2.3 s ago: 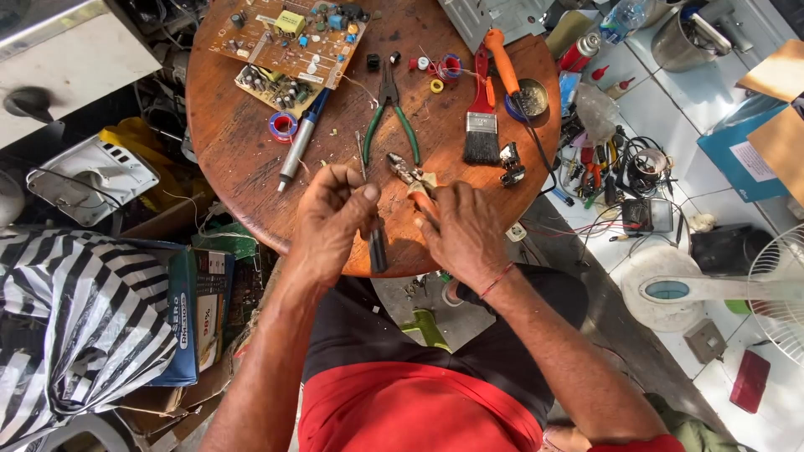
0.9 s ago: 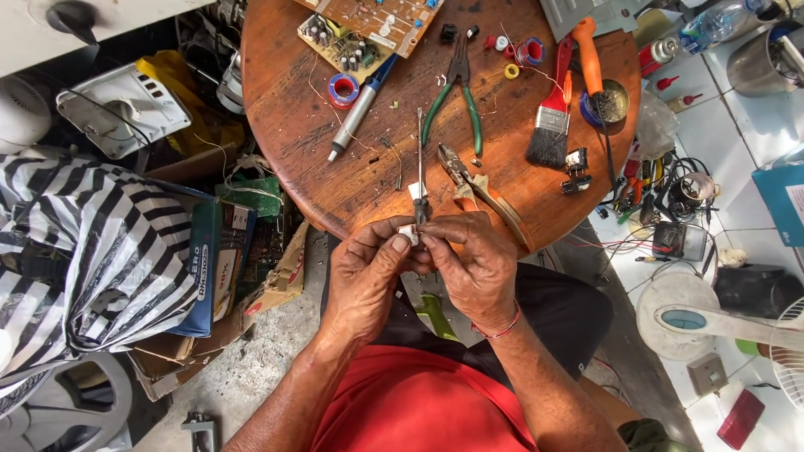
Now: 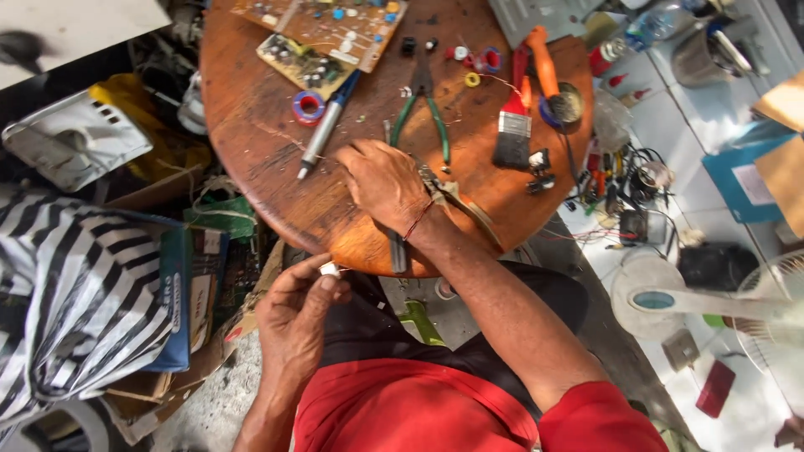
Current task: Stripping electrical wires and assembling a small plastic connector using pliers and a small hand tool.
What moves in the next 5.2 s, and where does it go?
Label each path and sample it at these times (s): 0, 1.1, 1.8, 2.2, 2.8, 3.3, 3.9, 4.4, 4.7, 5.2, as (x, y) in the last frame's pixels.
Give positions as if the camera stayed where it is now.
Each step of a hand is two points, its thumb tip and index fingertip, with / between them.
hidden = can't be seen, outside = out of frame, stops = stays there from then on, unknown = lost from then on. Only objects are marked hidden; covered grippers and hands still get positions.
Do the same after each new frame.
small white plastic connector: (329, 269) (407, 254) (451, 285) (462, 285) (470, 292) (456, 292) (439, 279) (460, 288) (465, 294) (459, 281)
thin copper wire: (301, 146) (470, 228) (478, 288) (490, 289) (505, 301) (492, 324) (478, 292) (494, 299) (495, 303) (485, 311)
left hand: (330, 279)/(326, 256) (401, 264)/(402, 240) (454, 295)/(447, 263) (466, 300)/(455, 272) (466, 307)/(460, 305) (459, 299)/(464, 278) (440, 289)/(439, 260) (461, 302)/(454, 274) (467, 309)/(465, 281) (456, 295)/(458, 292)
right hand: (352, 172)/(342, 160) (465, 247)/(462, 237) (473, 286)/(475, 278) (468, 283)/(475, 271) (491, 289)/(488, 276) (478, 309)/(471, 315) (476, 297)/(471, 286) (482, 293)/(475, 288) (476, 301)/(488, 283) (481, 299)/(464, 295)

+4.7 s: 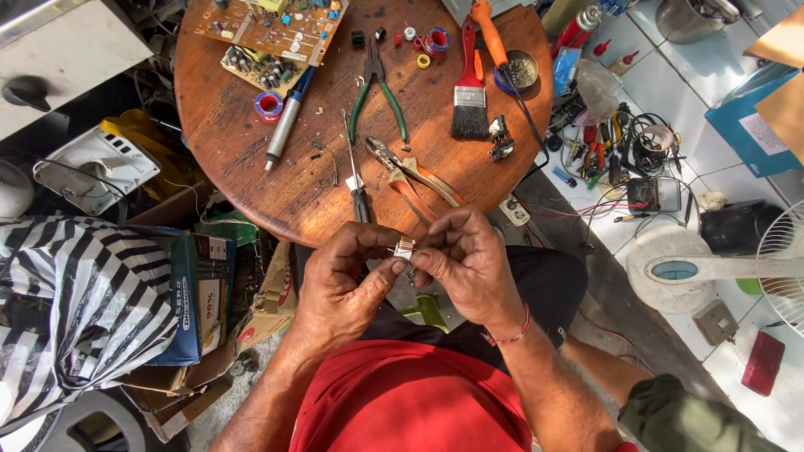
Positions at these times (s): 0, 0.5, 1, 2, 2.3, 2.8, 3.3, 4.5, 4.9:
small white plastic connector: (404, 249) (393, 235) (416, 261) (401, 245) (394, 248) (409, 252) (416, 252) (448, 227) (448, 240)
thin copper wire: (410, 242) (395, 248) (403, 250) (418, 252) (416, 251) (421, 259) (405, 255) (426, 246) (456, 288)
left hand: (404, 261)/(401, 235) (394, 249)/(391, 244) (422, 267)/(429, 241) (403, 256)/(392, 236) (395, 255)/(385, 235) (415, 265)/(402, 245) (404, 257)/(402, 241) (346, 274)/(359, 302) (341, 228)/(367, 210)
right hand: (418, 255)/(428, 237) (415, 249)/(397, 246) (440, 285)/(433, 294) (429, 264)/(438, 244) (436, 255)/(438, 242) (426, 254)/(418, 253) (421, 266)/(430, 241) (449, 234)/(451, 219) (450, 241)/(445, 227)

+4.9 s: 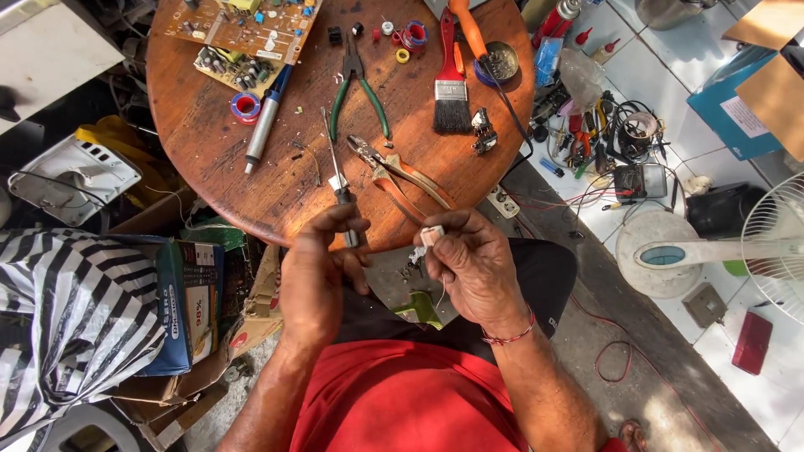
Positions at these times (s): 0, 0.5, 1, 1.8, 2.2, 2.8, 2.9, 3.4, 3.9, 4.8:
small white plastic connector: (432, 236) (395, 248) (406, 257) (398, 252) (381, 245) (367, 229) (369, 231) (376, 242) (392, 254) (343, 220)
thin copper wire: (442, 284) (406, 255) (415, 251) (411, 263) (409, 271) (386, 254) (387, 248) (396, 247) (403, 250) (380, 245)
left hand: (323, 228)/(350, 210) (404, 266)/(393, 221) (407, 268)/(405, 251) (398, 261)/(398, 245) (391, 259)/(383, 243) (369, 239)/(363, 217) (372, 242)/(365, 218) (378, 255)/(376, 236) (394, 266)/(395, 245) (348, 230)/(348, 212)
right hand: (434, 238)/(429, 223) (414, 265)/(413, 256) (417, 253)/(420, 251) (404, 259)/(401, 252) (419, 303)/(407, 300) (403, 258)/(394, 244) (384, 263)/(388, 250) (414, 245)/(406, 244) (408, 254)/(420, 238) (423, 312)/(422, 316)

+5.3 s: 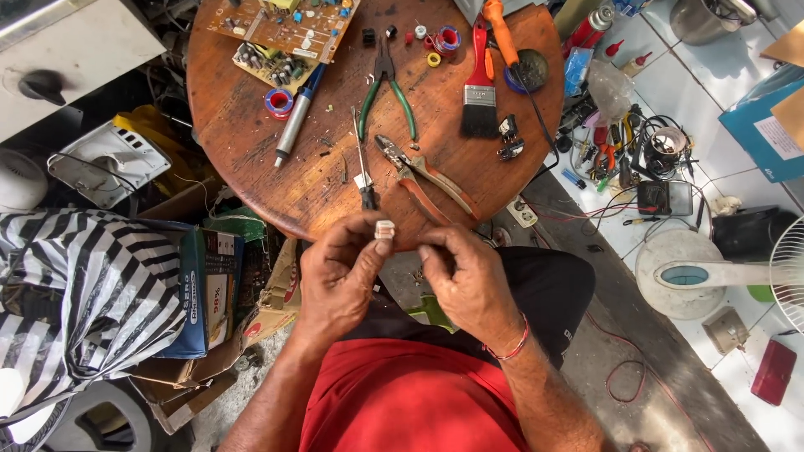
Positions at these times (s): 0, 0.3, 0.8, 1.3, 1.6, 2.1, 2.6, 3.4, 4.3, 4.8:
small white plastic connector: (384, 230) (392, 240) (406, 244) (396, 238) (373, 218) (389, 237) (402, 250) (381, 226) (396, 242) (413, 264)
thin copper wire: (404, 242) (413, 246) (416, 250) (411, 258) (402, 245) (413, 243) (394, 334) (408, 243) (414, 249) (424, 338)
left hand: (385, 243)/(385, 220) (396, 254)/(394, 229) (410, 256)/(408, 237) (400, 248)/(399, 226) (376, 227)/(367, 207) (392, 251)/(392, 231) (408, 260)/(408, 236) (385, 232)/(377, 213) (397, 253)/(396, 231) (413, 276)/(420, 254)
right hand: (428, 247)/(419, 239) (439, 244)/(432, 241) (426, 263)/(421, 246) (405, 295)/(406, 288) (412, 309)/(414, 310) (433, 242)/(424, 237) (404, 267)/(405, 244) (429, 281)/(457, 305) (430, 253)/(427, 247) (423, 275)/(428, 257)

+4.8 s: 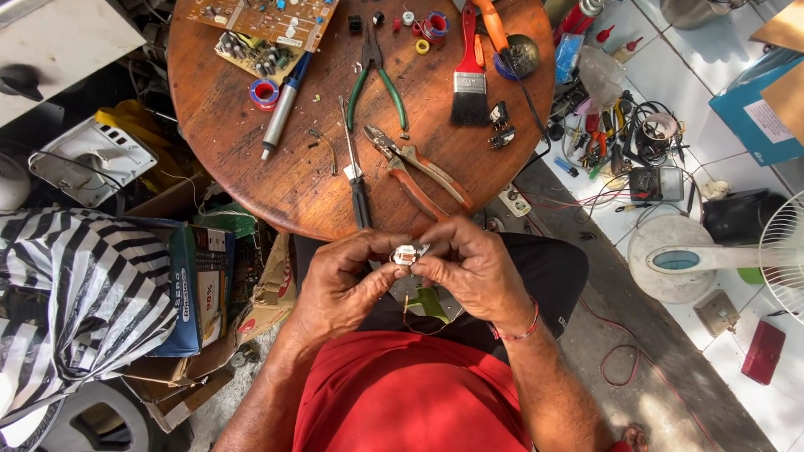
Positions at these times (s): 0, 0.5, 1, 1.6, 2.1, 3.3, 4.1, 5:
small white plastic connector: (404, 255) (400, 248) (393, 236) (403, 227) (387, 218) (392, 225) (409, 240) (406, 245)
thin copper wire: (417, 329) (393, 259) (409, 278) (409, 257) (408, 239) (413, 232) (423, 250) (459, 271)
left hand: (405, 266)/(410, 245) (399, 263)/(403, 241) (395, 240)/(389, 223) (405, 244)/(398, 221) (390, 230)/(382, 215) (390, 236)/(389, 215) (411, 251)/(414, 230) (412, 254)/(416, 228)
right hand: (415, 266)/(420, 248) (405, 267)/(412, 244) (404, 245)/(401, 237) (404, 259)/(421, 258) (446, 334)/(443, 325) (425, 249)/(421, 212) (430, 248)/(425, 249) (433, 251)/(426, 251)

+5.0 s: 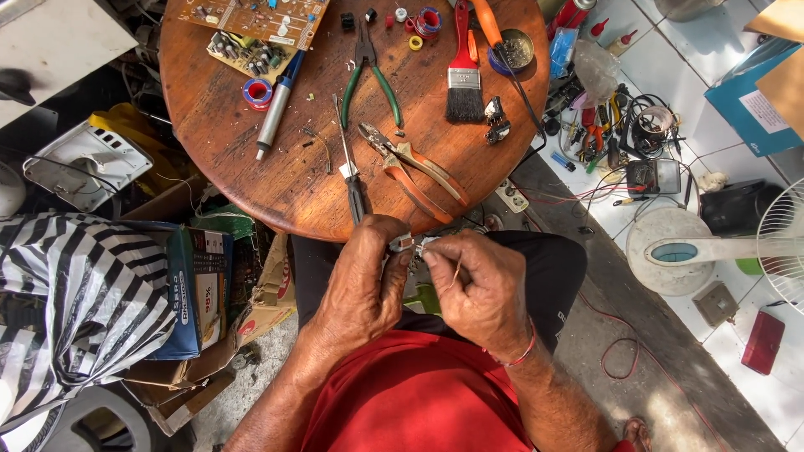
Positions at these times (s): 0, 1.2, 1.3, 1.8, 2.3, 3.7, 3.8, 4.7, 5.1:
small white plastic connector: (402, 242) (403, 251) (409, 254) (412, 248) (415, 263) (419, 247) (418, 250) (406, 275) (412, 264)
thin copper wire: (456, 267) (465, 282) (469, 277) (466, 269) (473, 265) (434, 240) (434, 239) (424, 252) (425, 256)
left hand: (408, 251)/(412, 225) (409, 268)/(410, 244) (416, 274)/(417, 247) (415, 259)/(422, 248) (422, 275)/(424, 260) (430, 261)/(420, 244) (426, 262)/(420, 240) (419, 295)/(409, 266) (424, 274)/(418, 252)
right hand: (429, 248)/(423, 248) (434, 248)/(434, 249) (435, 249)/(434, 251) (429, 249)/(433, 248) (423, 264)/(430, 259) (440, 257)/(429, 245) (440, 256)/(428, 242) (426, 264)/(419, 253) (426, 261)/(426, 256)

